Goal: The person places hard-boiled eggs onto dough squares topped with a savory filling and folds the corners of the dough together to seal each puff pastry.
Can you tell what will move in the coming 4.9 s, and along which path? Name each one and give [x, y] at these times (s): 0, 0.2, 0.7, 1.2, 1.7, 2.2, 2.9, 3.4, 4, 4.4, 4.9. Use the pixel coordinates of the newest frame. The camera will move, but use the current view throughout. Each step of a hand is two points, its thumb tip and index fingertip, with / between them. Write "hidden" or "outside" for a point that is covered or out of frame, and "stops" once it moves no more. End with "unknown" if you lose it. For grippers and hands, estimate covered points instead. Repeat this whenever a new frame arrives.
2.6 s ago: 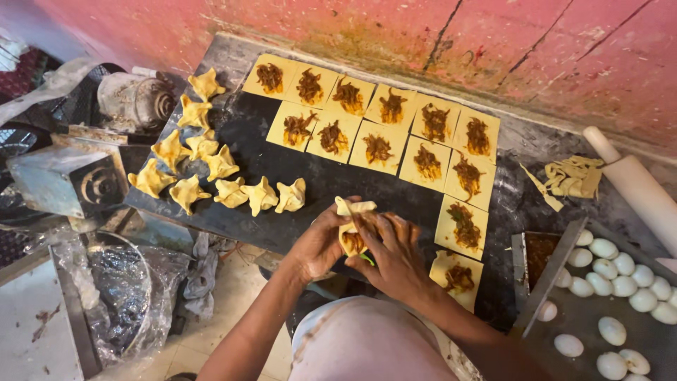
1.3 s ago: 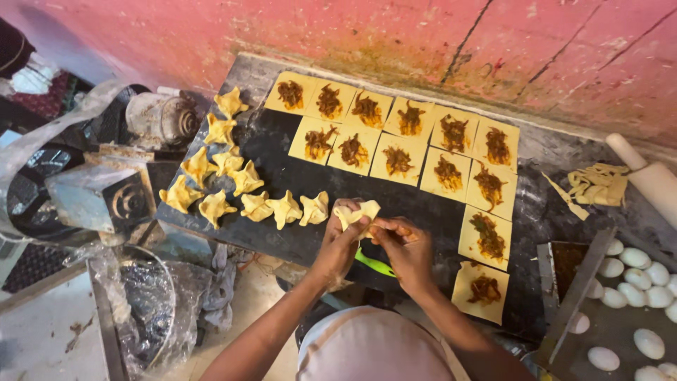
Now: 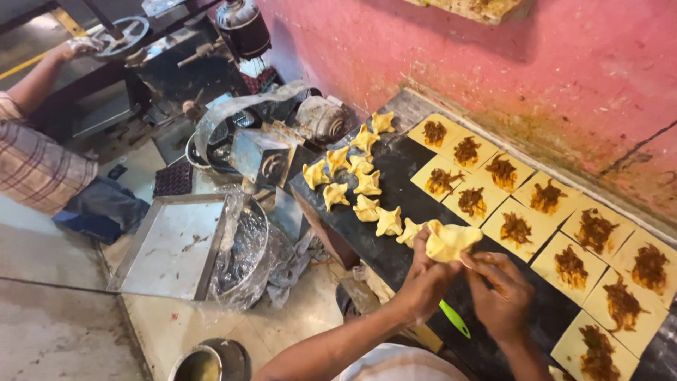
folded puff pastry: [450, 240] [437, 230] [407, 216] [390, 215] [389, 188] [393, 147] [386, 150] stops
dough square with filling: outside outside outside outside outside outside outside outside [555, 365] [478, 305] [478, 309]
left hand: [455, 264]/[434, 224] [435, 232]/[428, 207] [396, 217]/[394, 195] [197, 151]/[211, 157] [198, 154]/[197, 151] [309, 193]/[308, 173] [451, 264]/[463, 259] outside [565, 328]/[584, 340] [516, 291]/[527, 304] [568, 327]/[568, 315]
right hand: [470, 267]/[470, 253] [452, 248]/[458, 223] [404, 233]/[405, 220] [375, 211]/[374, 207] [381, 177]/[384, 180] [384, 137]/[398, 135] [563, 379]/[568, 380] outside outside outside outside

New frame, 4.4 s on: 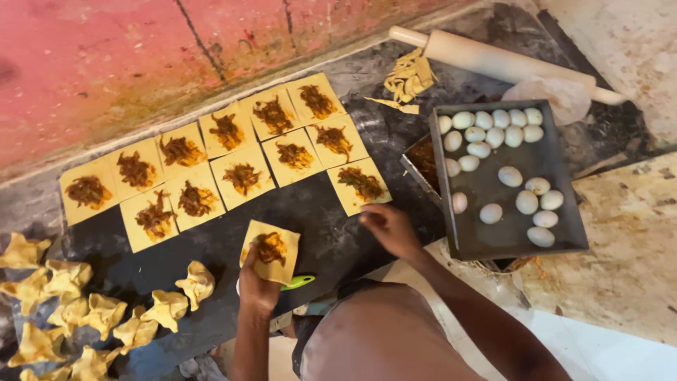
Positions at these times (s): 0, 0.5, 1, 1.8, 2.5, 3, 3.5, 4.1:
dough square with filling and green leaf: [360, 185] [360, 185] [367, 190] [199, 309] [187, 310] [251, 247] [302, 243] [284, 232]
left hand: [249, 242]/[266, 230] [293, 205]/[284, 200] [354, 181]/[348, 185] outside/[144, 311] outside/[128, 319] [220, 261]/[248, 232] [295, 241]/[310, 227] [239, 238]/[272, 213]
right hand: [358, 217]/[360, 201] [382, 183]/[389, 176] [377, 179]/[380, 164] [188, 304]/[167, 292] [260, 268]/[247, 255] [500, 223]/[509, 202] [481, 212]/[487, 188] [450, 143]/[457, 126]

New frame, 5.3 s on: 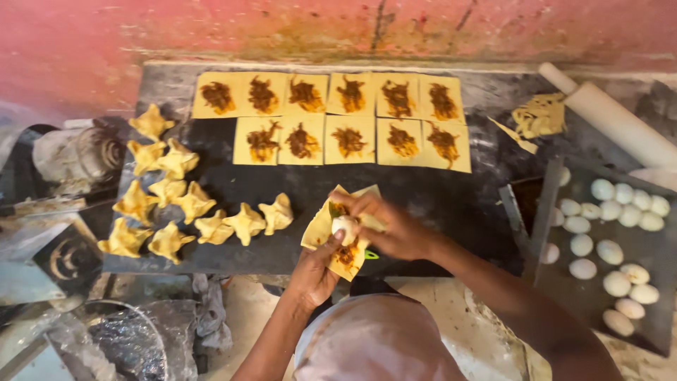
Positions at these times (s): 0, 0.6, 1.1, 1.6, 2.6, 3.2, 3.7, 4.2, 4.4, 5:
dough square with filling and green leaf: [336, 237] [239, 247] [235, 238] [275, 224] [352, 234] [355, 221] [294, 221] [238, 224] [231, 224] [211, 222]
peeled hard-boiled egg: [344, 229] [248, 234] [244, 231] hidden hidden hidden hidden hidden hidden hidden
left hand: [340, 234]/[344, 217] [235, 252]/[236, 222] [229, 244]/[235, 219] [281, 235]/[282, 218] [340, 225]/[350, 212] [351, 226]/[352, 201] [296, 223]/[296, 208] [239, 231]/[226, 211] [230, 232]/[229, 209] [214, 231]/[204, 212]
right hand: [356, 224]/[353, 212] [246, 277]/[232, 251] [242, 251]/[235, 233] [291, 225]/[287, 212] [361, 250]/[349, 224] [361, 223]/[376, 207] [313, 240]/[315, 218] [268, 238]/[261, 211] [249, 252]/[233, 237] [241, 236]/[225, 222]

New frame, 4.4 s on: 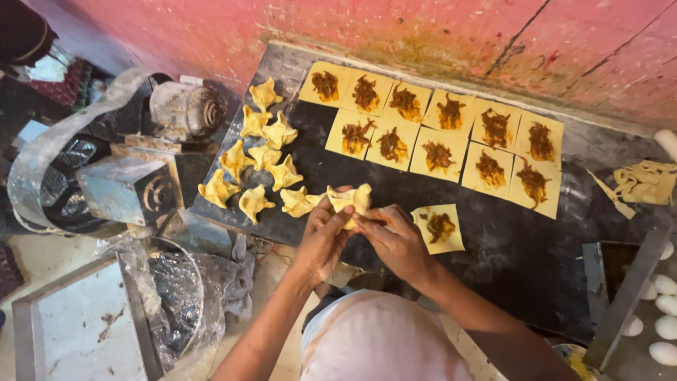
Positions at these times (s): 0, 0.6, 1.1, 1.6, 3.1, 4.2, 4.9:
dough square with filling and green leaf: [350, 202] [335, 195] [338, 186] [324, 175] [329, 153] stops
dough square with filling: [534, 184] [534, 184] [534, 184] [534, 184] [534, 184] [516, 224] [460, 232]
left hand: [348, 210]/[349, 188] [343, 205]/[331, 184] [342, 190]/[342, 169] [277, 167]/[300, 156] [479, 210]/[476, 202] [557, 197]/[578, 208] [508, 225]/[512, 221]
right hand: [361, 234]/[356, 216] [357, 216]/[351, 199] [357, 212]/[350, 190] [339, 177]/[335, 163] [563, 228]/[569, 230] [669, 316]/[664, 306] outside

